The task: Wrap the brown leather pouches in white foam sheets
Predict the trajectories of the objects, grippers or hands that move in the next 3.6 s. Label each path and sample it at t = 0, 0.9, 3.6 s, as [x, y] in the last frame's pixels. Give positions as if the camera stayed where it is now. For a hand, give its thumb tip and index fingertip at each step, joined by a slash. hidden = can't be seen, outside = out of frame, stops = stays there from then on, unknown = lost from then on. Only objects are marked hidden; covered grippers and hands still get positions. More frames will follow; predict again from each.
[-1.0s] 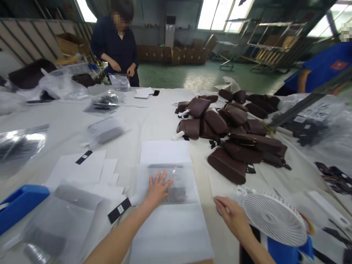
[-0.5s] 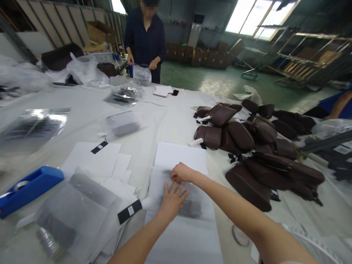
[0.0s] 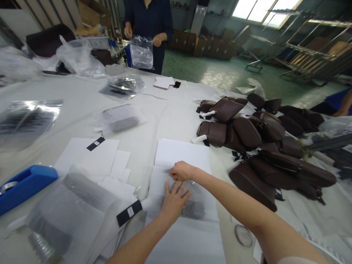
foam-wrapped brown pouch: [184, 195] [183, 196] [115, 136]
left hand: [185, 204]/[192, 190] [171, 188]/[172, 186] unknown
right hand: [175, 178]/[174, 175] [189, 170]/[189, 176] [219, 139]/[222, 143]

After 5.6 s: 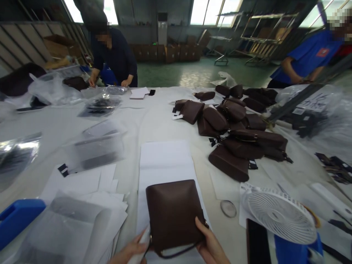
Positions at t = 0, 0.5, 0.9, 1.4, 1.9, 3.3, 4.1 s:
brown leather pouch: [174, 214] [166, 187] [165, 187] [163, 186] [166, 189] [167, 185] [169, 183]
white foam sheet: [167, 172] [167, 172] [167, 172] [167, 172] [167, 172] [171, 223] [174, 206]
left hand: [143, 239]/[149, 225] [147, 197]/[144, 190] [149, 199]/[136, 183] [146, 200]/[139, 196] [151, 225]/[145, 213] [161, 207]/[164, 192] [158, 199]/[155, 203]
right hand: [196, 218]/[194, 211] [181, 192]/[183, 191] [200, 219]/[210, 218] [202, 224]/[205, 225] [203, 239]/[204, 227] outside/[183, 240] [187, 202]/[187, 187]

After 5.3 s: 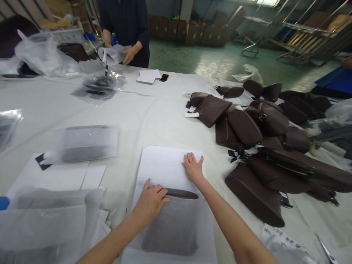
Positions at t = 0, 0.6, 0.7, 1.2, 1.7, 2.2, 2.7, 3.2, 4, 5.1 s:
brown leather pouch: [172, 220] [171, 220] [169, 221] [168, 218] [166, 220] [170, 215] [154, 213] [155, 214] [163, 217] [159, 213]
white foam sheet: [172, 216] [171, 214] [169, 215] [168, 209] [165, 216] [169, 213] [154, 208] [155, 208] [164, 213] [159, 207]
left hand: [168, 197]/[169, 194] [168, 192]/[167, 189] [167, 190]/[164, 188] [155, 191]/[147, 182] [145, 207]/[148, 207] [156, 231]/[169, 217] [150, 226]/[161, 214] [150, 225]/[159, 213] [165, 222]/[176, 214] [161, 220]/[163, 200]
right hand: [185, 162]/[184, 156] [187, 189]/[185, 188] [189, 205]/[182, 197] [183, 211]/[181, 215] [182, 219]/[176, 215] [187, 234]/[179, 225] outside outside [181, 219]/[177, 220] outside

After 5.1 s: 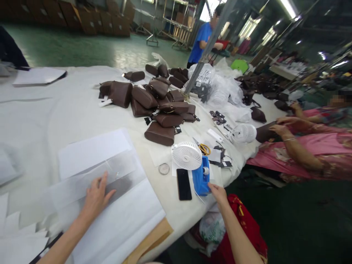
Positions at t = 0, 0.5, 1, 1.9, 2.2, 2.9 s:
brown leather pouch: [107, 183] [105, 186] [109, 181] [112, 181] [113, 181] [113, 175]
white foam sheet: [105, 180] [103, 182] [108, 177] [111, 177] [111, 177] [110, 172]
left hand: [112, 187]/[108, 173] [89, 204]/[90, 191] [96, 200]/[101, 188] [96, 198]/[107, 178] [90, 196]/[99, 179] [101, 184]/[102, 179]
right hand: [210, 182]/[208, 186] [212, 198]/[210, 199] [176, 190]/[176, 190] [107, 182]/[113, 181] [118, 188]/[123, 187] [118, 156]/[121, 148]

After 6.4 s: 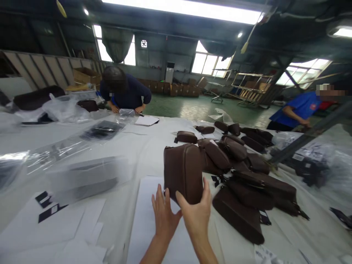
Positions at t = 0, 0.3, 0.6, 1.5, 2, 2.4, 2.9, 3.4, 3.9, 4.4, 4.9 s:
brown leather pouch: [183, 172] [174, 193] [158, 233] [165, 251] [162, 247] [161, 242] [164, 234] [166, 232] [161, 243] stops
white foam sheet: [151, 216] [151, 216] [151, 216] [151, 216] [151, 216] [151, 216] [151, 216] outside outside outside outside
right hand: [180, 191]/[205, 178] [181, 242]/[205, 208] [192, 225]/[183, 209] outside/[184, 259] outside outside outside outside outside outside outside

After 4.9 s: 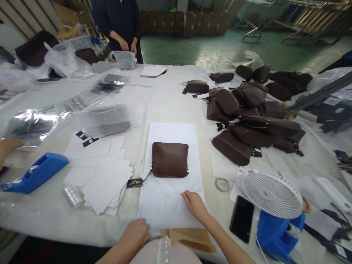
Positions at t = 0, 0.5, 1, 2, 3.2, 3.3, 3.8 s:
white foam sheet: [171, 187] [170, 191] [171, 183] [169, 171] [172, 162] [172, 161] [171, 159]
right hand: [183, 193]/[185, 199] [185, 181]/[184, 186] [182, 168]/[182, 173] [188, 172]/[193, 150] [192, 148]/[192, 151] [192, 148]/[192, 149] [175, 151]/[175, 149]

